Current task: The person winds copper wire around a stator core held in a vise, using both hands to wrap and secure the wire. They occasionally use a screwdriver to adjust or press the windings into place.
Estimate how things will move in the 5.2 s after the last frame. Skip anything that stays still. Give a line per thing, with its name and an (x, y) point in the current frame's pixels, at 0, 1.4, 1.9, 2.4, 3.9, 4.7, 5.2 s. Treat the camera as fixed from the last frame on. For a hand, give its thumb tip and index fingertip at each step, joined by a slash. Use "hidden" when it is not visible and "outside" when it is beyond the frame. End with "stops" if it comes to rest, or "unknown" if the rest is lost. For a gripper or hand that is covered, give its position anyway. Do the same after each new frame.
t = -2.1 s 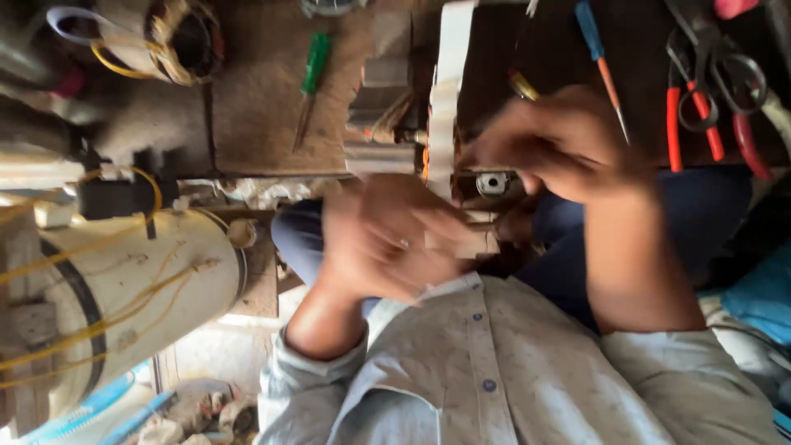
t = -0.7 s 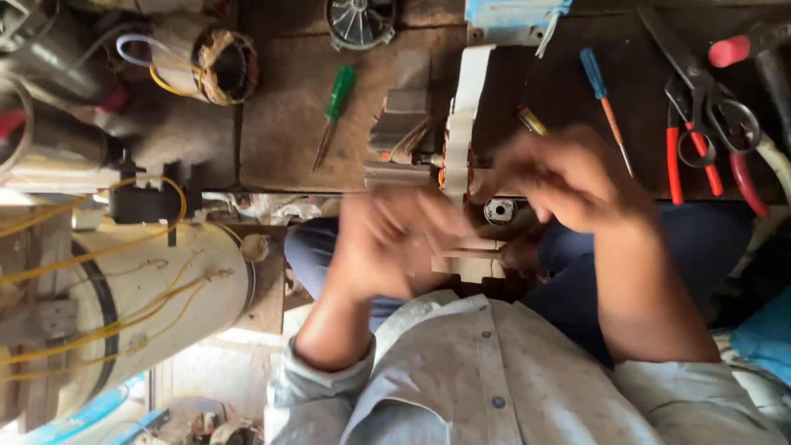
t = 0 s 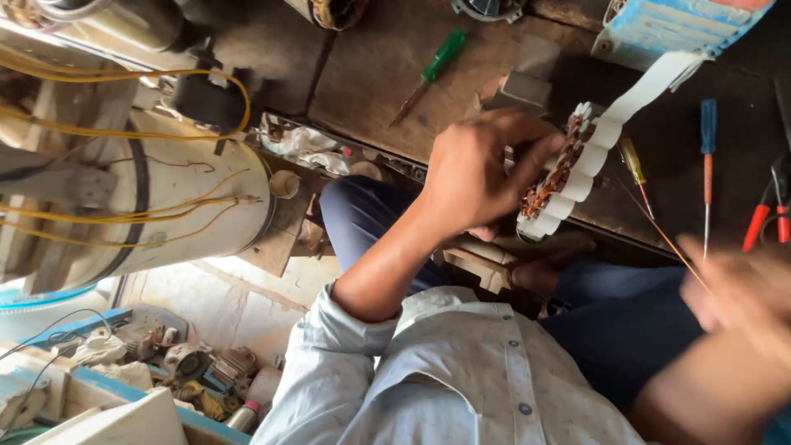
thin copper winding wire: (667, 241) (653, 234) (664, 246) (672, 264) (611, 243) (654, 260) (609, 227)
left hand: (563, 150)/(558, 142) (561, 179)/(564, 161) (547, 191)/(559, 169) (554, 181)/(563, 163) (555, 228)/(544, 218) (584, 214)/(583, 202) (565, 248)/(572, 240)
right hand: (676, 252)/(650, 234) (692, 246)/(663, 239) (705, 284)/(677, 282) (767, 329)/(721, 325) (677, 255)/(656, 255) (736, 325)/(703, 312) (697, 265)/(676, 259)

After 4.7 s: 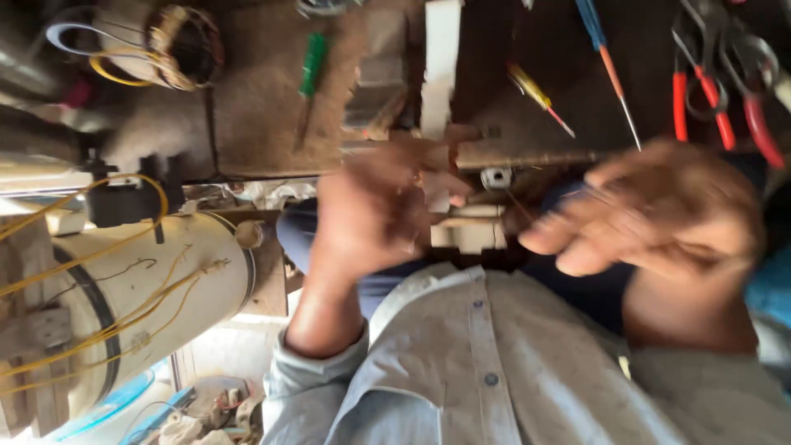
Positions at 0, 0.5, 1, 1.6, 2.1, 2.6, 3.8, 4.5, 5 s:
thin copper winding wire: (519, 206) (478, 186) hidden hidden (459, 121) (463, 121) (472, 204) (464, 129) (468, 156)
left hand: (452, 183)/(449, 171) (455, 218)/(456, 209) (461, 201)/(447, 197) (394, 138)/(394, 159) (399, 127)/(394, 127) (407, 128)/(399, 133) (460, 240)/(469, 231) (409, 120)/(406, 127) (414, 126)/(406, 124)
right hand: (601, 247)/(566, 246) (566, 193)/(542, 195) (548, 192)/(533, 196) (488, 135)/(481, 136) (503, 133)/(498, 133) (493, 116)/(483, 119) (534, 196)/(526, 193) (505, 149)/(491, 145) (521, 146)/(506, 145)

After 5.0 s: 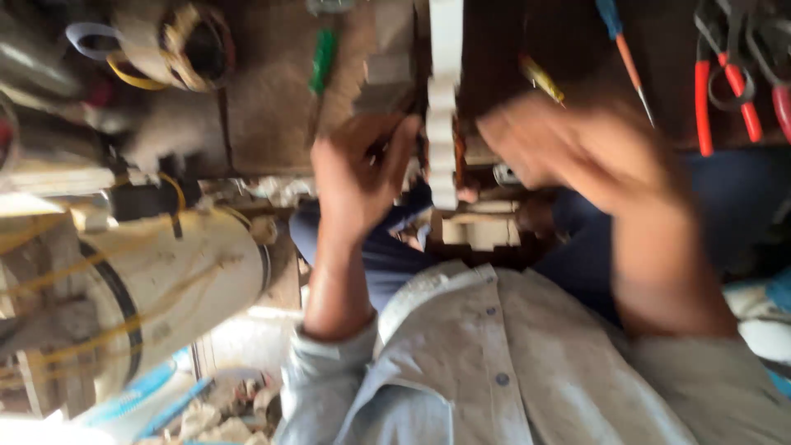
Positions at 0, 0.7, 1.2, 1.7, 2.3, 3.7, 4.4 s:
thin copper winding wire: (475, 153) (481, 192) (462, 181) (456, 187) (470, 116) (464, 113) hidden
left hand: (419, 124)/(411, 121) (493, 256)/(494, 234) (461, 282)/(475, 239) (419, 163)/(399, 160) (409, 126)/(406, 129) (413, 123)/(407, 124) (434, 184)/(432, 171)
right hand: (530, 142)/(514, 141) (548, 180)/(526, 187) (527, 187)/(514, 184) (525, 160)/(493, 166) (500, 120)/(484, 110) (494, 115)/(490, 110) (536, 163)/(515, 168)

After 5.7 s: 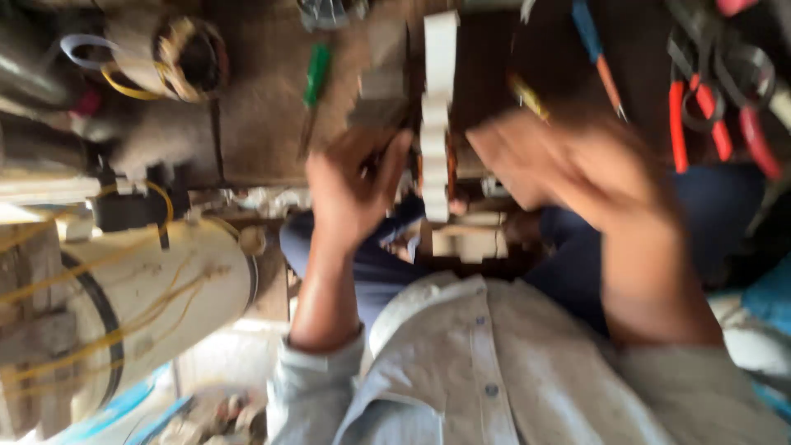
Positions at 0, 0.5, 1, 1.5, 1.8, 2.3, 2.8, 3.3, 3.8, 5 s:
thin copper winding wire: hidden (485, 151) (488, 159) (508, 180) (486, 165) (456, 144) (456, 129) (458, 128) (459, 130) hidden
left hand: (411, 138)/(406, 147) (408, 133)/(404, 132) (413, 142)/(414, 134) (412, 143)/(408, 132) (438, 173)/(435, 172) (426, 155)/(417, 159) (423, 161)/(415, 158) (409, 139)/(394, 151) (406, 135)/(398, 139) (456, 253)/(461, 236)
right hand: (499, 164)/(485, 164) (554, 178)/(538, 174) (528, 161)/(516, 159) (515, 167)/(492, 155) (498, 132)/(487, 134) (492, 135)/(486, 136) (490, 137)/(481, 134) (487, 126)/(484, 122) (496, 141)/(479, 132) (527, 192)/(517, 189)

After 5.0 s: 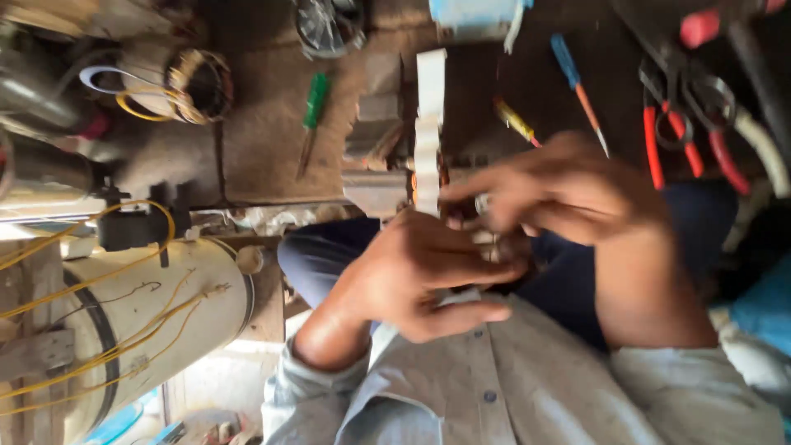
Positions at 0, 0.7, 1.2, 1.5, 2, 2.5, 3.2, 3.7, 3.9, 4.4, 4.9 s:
thin copper winding wire: hidden hidden hidden hidden hidden hidden (501, 215) (507, 221) (456, 175) (456, 159) (456, 144)
left hand: (455, 269)/(459, 252) (402, 164)/(403, 158) (402, 165)/(397, 162) (404, 189)/(368, 219) (395, 164)/(394, 193) (410, 170)/(400, 188) (418, 188)/(422, 170) (410, 198)/(413, 184) (427, 203)/(425, 194) (414, 176)/(410, 190) (420, 174)/(418, 188)
right hand: (520, 210)/(511, 207) (500, 173)/(485, 175) (519, 185)/(508, 187) (481, 171)/(475, 175) (477, 160)/(472, 160) (472, 150)/(462, 150) (535, 229)/(528, 238) (536, 223)/(525, 222) (493, 163)/(481, 168) (489, 158)/(478, 157) (492, 159)/(484, 156)

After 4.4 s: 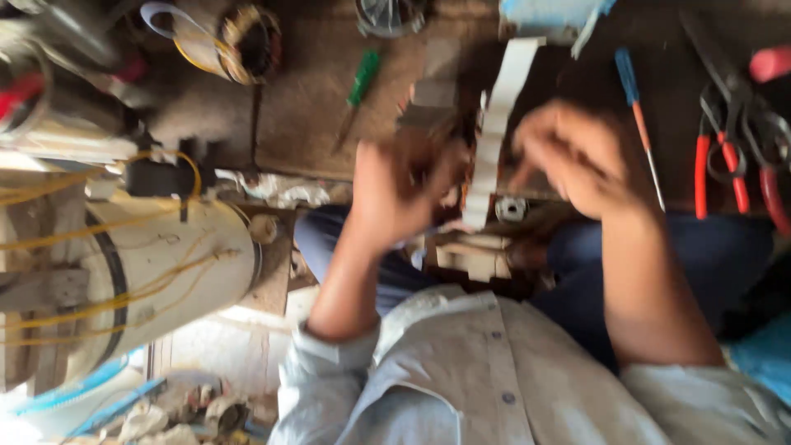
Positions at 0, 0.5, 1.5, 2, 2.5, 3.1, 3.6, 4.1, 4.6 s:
thin copper winding wire: (508, 156) (510, 141) hidden hidden hidden (512, 158) (522, 171) (532, 184) (542, 198)
left hand: (468, 165)/(462, 179) (471, 165)/(465, 179) (480, 144)/(466, 142) (486, 137)/(477, 121) (505, 184)/(509, 157) (466, 159)/(464, 156) (455, 152)/(448, 154) (470, 157)/(466, 152) (464, 166)/(462, 159)

